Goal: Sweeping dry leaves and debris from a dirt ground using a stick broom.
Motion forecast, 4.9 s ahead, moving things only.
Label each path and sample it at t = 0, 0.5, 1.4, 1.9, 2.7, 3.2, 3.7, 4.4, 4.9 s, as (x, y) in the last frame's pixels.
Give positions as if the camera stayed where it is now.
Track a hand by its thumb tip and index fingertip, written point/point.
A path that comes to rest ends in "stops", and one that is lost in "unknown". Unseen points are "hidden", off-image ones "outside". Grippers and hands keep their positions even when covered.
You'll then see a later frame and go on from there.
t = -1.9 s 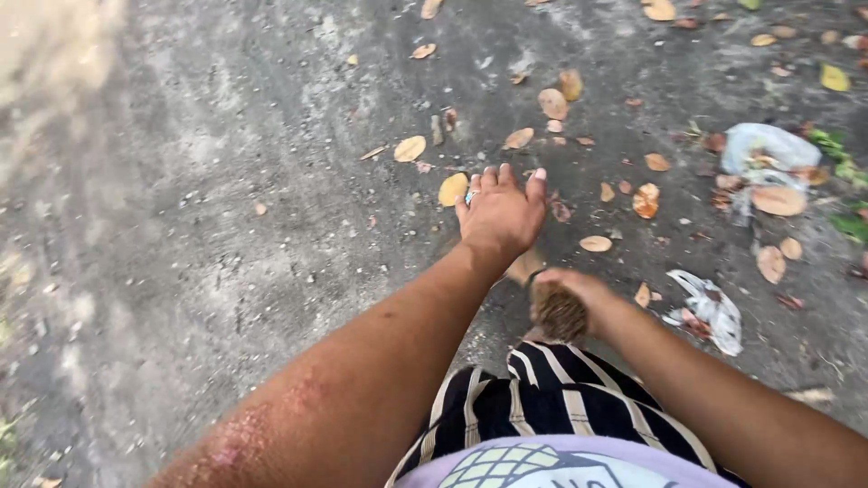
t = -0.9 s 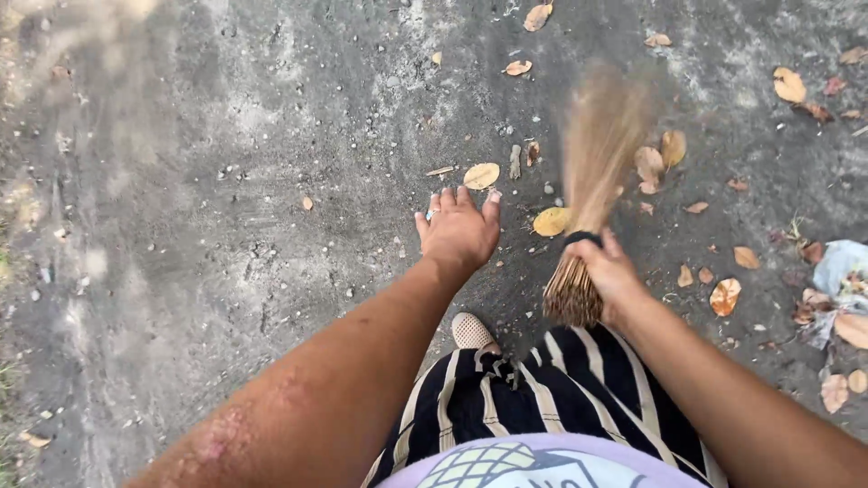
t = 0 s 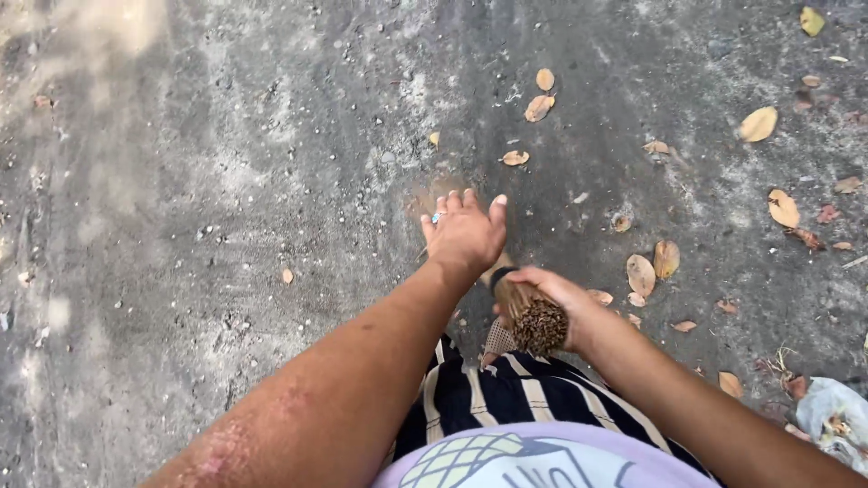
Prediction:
stick broom: (499, 275) (477, 116) (616, 104) hidden hidden hidden hidden hidden hidden
left hand: (499, 198)/(465, 188) (479, 48)/(458, 56) outside unknown
right hand: (513, 276)/(503, 282) (474, 125)/(475, 123) (590, 101)/(609, 132) unknown

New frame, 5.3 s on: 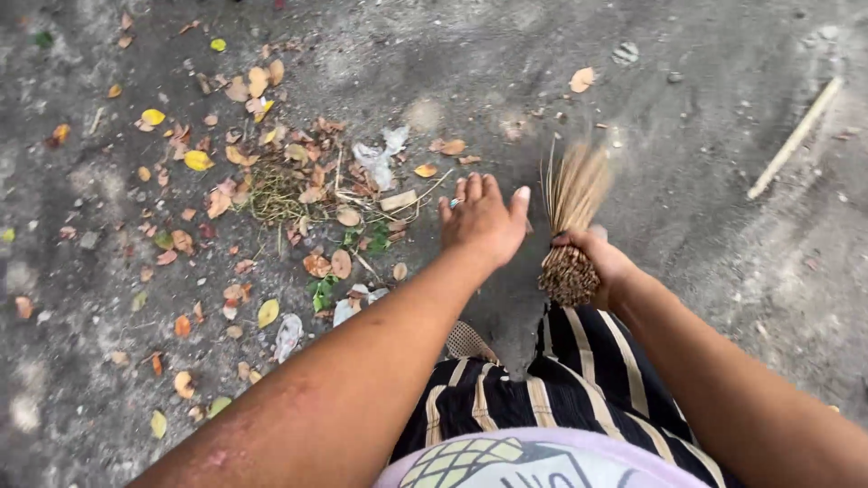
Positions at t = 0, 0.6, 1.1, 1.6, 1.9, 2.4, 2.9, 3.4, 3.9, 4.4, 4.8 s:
stick broom: (571, 230) outside outside outside outside outside outside outside outside outside outside
left hand: (522, 189)/(482, 173) outside outside outside outside outside outside outside outside outside outside
right hand: (556, 239)/(548, 248) outside/(759, 2) outside outside outside outside outside outside outside outside outside

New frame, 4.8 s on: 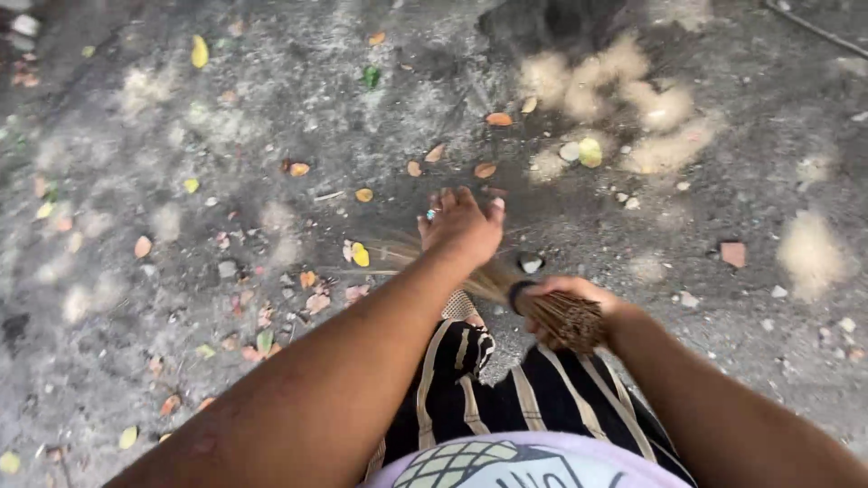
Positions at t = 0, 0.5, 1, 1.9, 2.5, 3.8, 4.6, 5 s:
stick broom: (502, 285) (647, 126) (670, 35) (443, 103) (432, 74) outside outside outside
left hand: (498, 200)/(458, 185) (565, 82)/(523, 79) outside/(511, 9) (438, 4)/(411, 16) outside/(319, 9) outside outside outside
right hand: (534, 289)/(524, 299) (645, 132)/(641, 151) (687, 51)/(686, 49) (473, 88)/(465, 123) (440, 63)/(454, 91) outside outside outside

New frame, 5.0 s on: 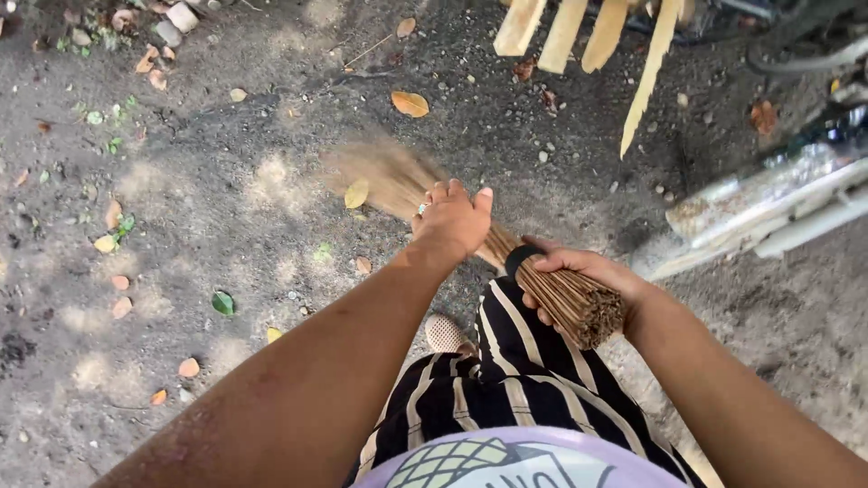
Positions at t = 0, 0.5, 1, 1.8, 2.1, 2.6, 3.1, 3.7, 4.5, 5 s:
stick broom: (499, 248) (476, 154) (487, 79) (276, 11) outside outside outside outside outside outside
left hand: (486, 189)/(451, 180) (434, 84)/(394, 87) (458, 24)/(416, 29) outside outside outside outside outside outside outside
right hand: (539, 265)/(524, 243) (502, 155)/(486, 158) (493, 79)/(488, 92) outside/(308, 22) outside outside outside outside outside outside

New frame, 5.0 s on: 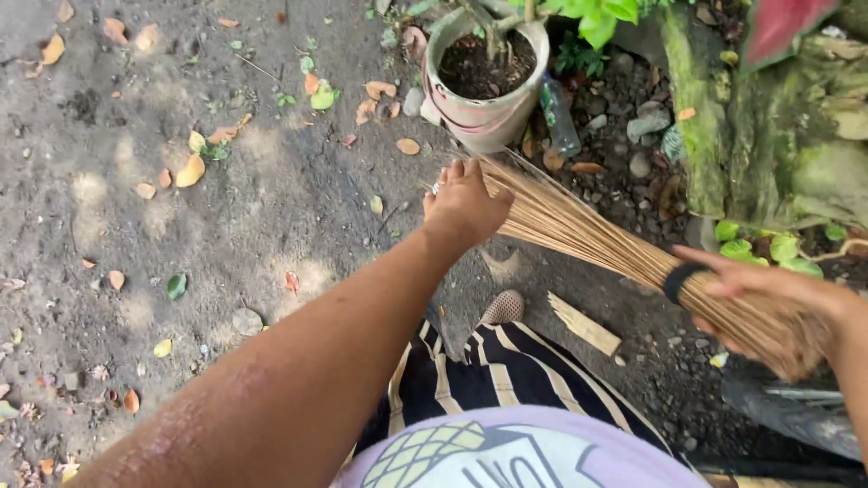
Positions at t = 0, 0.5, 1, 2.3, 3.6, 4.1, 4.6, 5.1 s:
stick broom: (644, 264) (581, 272) (453, 284) (610, 244) (319, 136) (352, 161) (255, 266) (188, 354)
left hand: (508, 192)/(470, 154) (454, 205)/(427, 165) (461, 209)/(439, 169) (529, 189)/(492, 156) (259, 147)/(229, 156) (291, 178)/(269, 209) (222, 267)/(212, 297) (142, 390)/(143, 412)
right hand: (709, 295)/(685, 265) (610, 291)/(612, 273) (464, 299)/(465, 300) (634, 269)/(630, 241) (320, 126)/(324, 141) (362, 139)/(380, 159) (257, 245)/(276, 260) (212, 356)/(229, 361)

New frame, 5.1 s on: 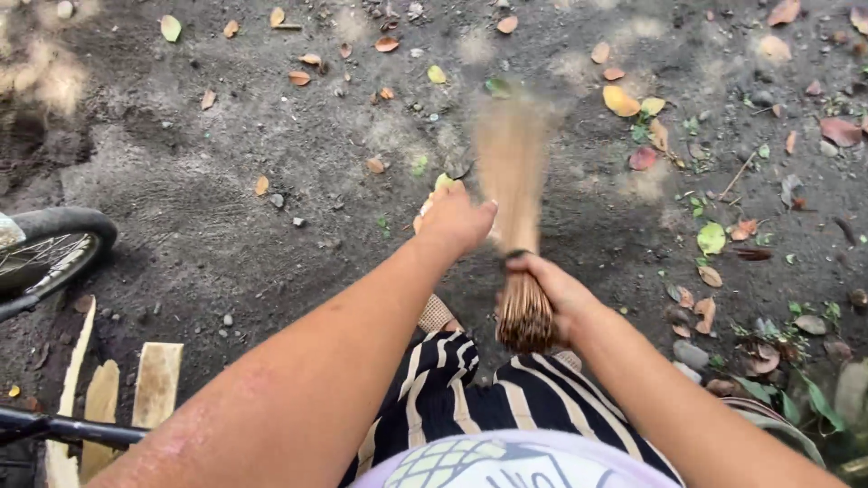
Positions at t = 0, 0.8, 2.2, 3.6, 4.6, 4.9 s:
stick broom: (518, 237) (324, 144) outside outside outside outside
left hand: (493, 207)/(458, 186) (328, 105)/(296, 102) outside outside outside outside
right hand: (515, 264)/(508, 278) (329, 129)/(327, 156) outside outside outside outside

